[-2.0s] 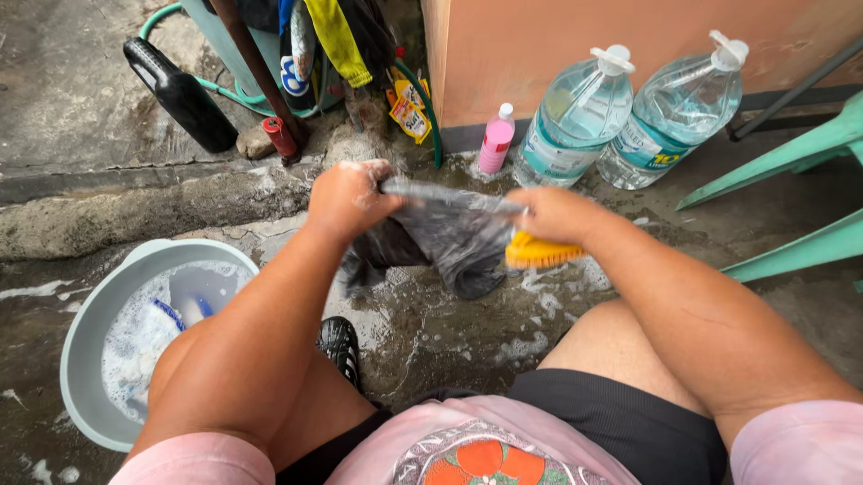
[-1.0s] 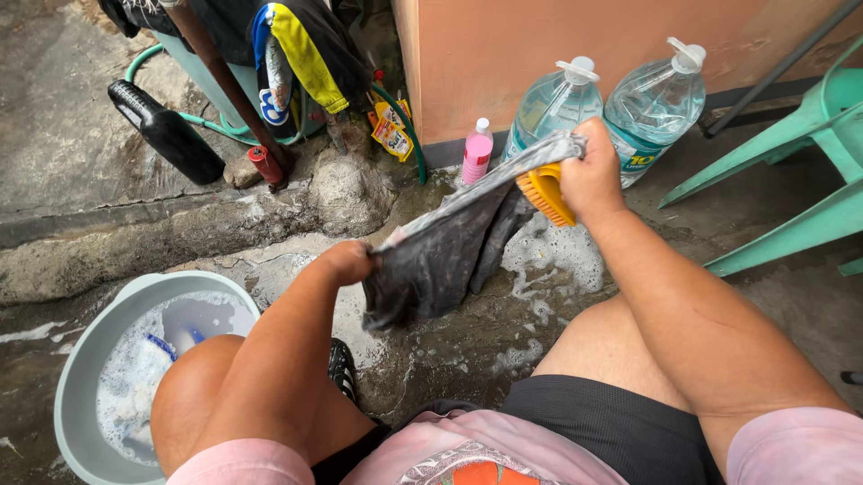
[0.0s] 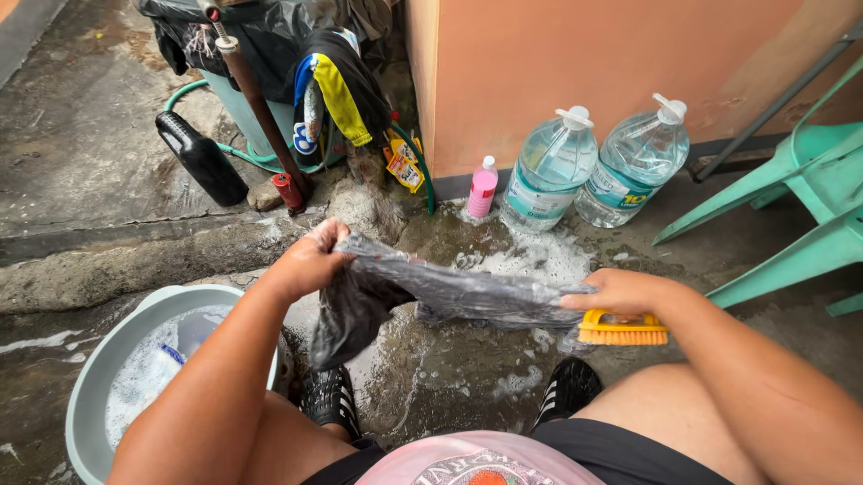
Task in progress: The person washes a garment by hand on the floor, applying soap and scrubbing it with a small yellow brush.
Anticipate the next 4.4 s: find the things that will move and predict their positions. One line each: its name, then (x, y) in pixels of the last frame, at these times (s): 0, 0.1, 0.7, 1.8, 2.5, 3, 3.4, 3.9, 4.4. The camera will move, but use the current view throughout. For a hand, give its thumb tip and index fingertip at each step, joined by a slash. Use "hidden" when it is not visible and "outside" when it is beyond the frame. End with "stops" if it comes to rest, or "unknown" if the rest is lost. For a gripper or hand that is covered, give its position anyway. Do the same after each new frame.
wet gray garment: (429, 290) (437, 286) (450, 364) (444, 354) (435, 350) (437, 352) (435, 353) (441, 353) (431, 350)
yellow scrub brush: (623, 329) (632, 328) (571, 358) (426, 347) (459, 309) (404, 324) (402, 331) (434, 325) (411, 314)
left hand: (351, 256)/(347, 248) (355, 243)/(352, 236) (403, 308)/(390, 302) (401, 368)/(393, 320) (403, 368)/(393, 320) (404, 369)/(395, 321) (403, 369)/(394, 321) (410, 378)/(386, 325) (405, 367)/(363, 331)
right hand: (569, 305)/(584, 312) (573, 298)/(588, 313) (541, 328)/(549, 332) (427, 348)/(436, 346) (459, 314)/(462, 313) (408, 329)/(407, 322) (419, 328)/(423, 320) (434, 335)/(444, 327) (409, 326)/(414, 321)

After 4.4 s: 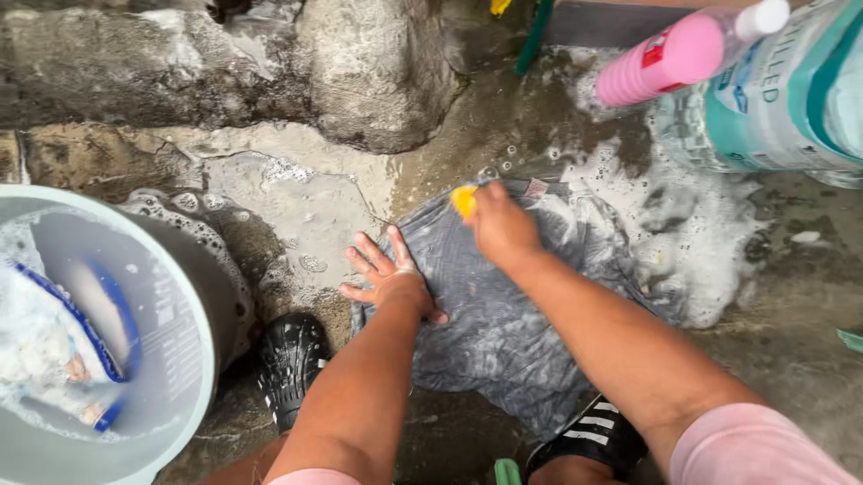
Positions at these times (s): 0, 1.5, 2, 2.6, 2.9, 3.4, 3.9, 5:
wet gray garment: (492, 303) (509, 304) (514, 309) (513, 305) (510, 304) (506, 302) (513, 305) (508, 278)
yellow scrub brush: (467, 202) (600, 239) (539, 250) (518, 262) (536, 273) (596, 237) (543, 280) (452, 324)
left hand: (446, 321)/(381, 228) (514, 335)/(477, 231) (516, 338)/(477, 231) (516, 334)/(478, 229) (516, 340)/(475, 234) (513, 337)/(473, 231) (516, 331)/(475, 228) (442, 354)/(436, 335)
right hand: (459, 228)/(469, 216) (593, 249)/(605, 243) (538, 265)/(551, 249) (520, 288)/(524, 273) (582, 232)/(598, 217) (584, 264)/(590, 250) (572, 235)/(583, 221) (459, 342)/(465, 314)

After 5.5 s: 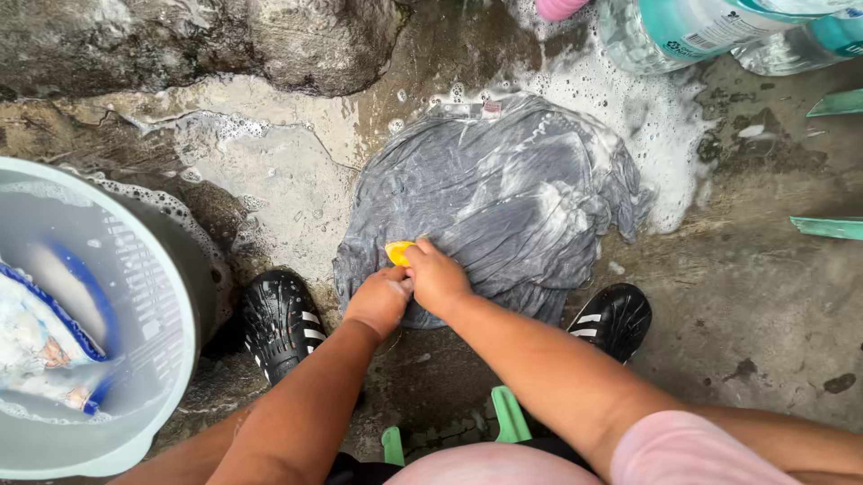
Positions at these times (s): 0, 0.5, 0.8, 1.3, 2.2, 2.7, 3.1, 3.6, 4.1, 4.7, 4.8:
wet gray garment: (479, 209) (464, 217) (463, 221) (463, 225) (452, 234) (447, 234) (452, 232) (458, 227) (446, 233) (437, 239) (441, 239)
yellow scrub brush: (402, 253) (413, 268) (551, 209) (592, 206) (555, 185) (545, 185) (553, 177) (493, 259) (525, 172) (510, 161) (488, 179)
left hand: (410, 287)/(409, 281) (404, 300)/(405, 291) (406, 295)/(409, 287) (465, 281)/(467, 272) (479, 281)/(478, 275) (490, 273)/(497, 263) (505, 257)/(497, 254) (480, 300)/(475, 299) (482, 281)/(485, 275) (475, 281)/(480, 268) (474, 277)/(478, 262)
right hand: (411, 272)/(411, 260) (421, 278)/(420, 260) (541, 221)/(557, 209) (578, 215)/(594, 204) (537, 207)/(546, 197) (542, 196)/(553, 184) (540, 189)/(557, 180) (501, 269)/(504, 249) (516, 196)/(528, 187) (503, 183)/(514, 171) (506, 176)/(519, 166)

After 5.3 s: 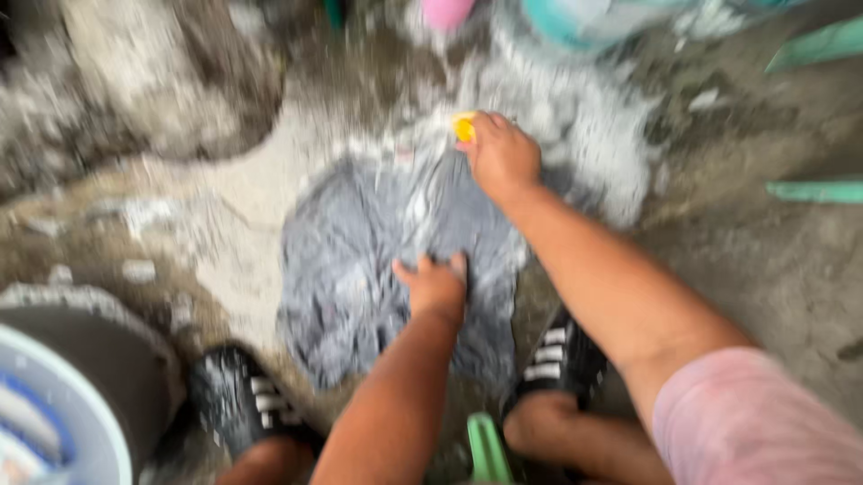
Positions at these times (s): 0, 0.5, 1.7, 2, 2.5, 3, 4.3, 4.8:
wet gray garment: (407, 256) (407, 255) (414, 241) (418, 243) (438, 260) outside outside outside
yellow scrub brush: (467, 129) (479, 204) (478, 173) (569, 143) (533, 204) hidden outside (515, 396)
left hand: (453, 289)/(457, 270) (450, 281)/(461, 251) (463, 299)/(456, 208) (467, 252)/(450, 198) (364, 190)/(338, 167) unknown
right hand: (457, 161)/(477, 152) (478, 212)/(495, 198) (498, 189)/(497, 177) (554, 138)/(572, 119) (526, 168)/(518, 151) unknown

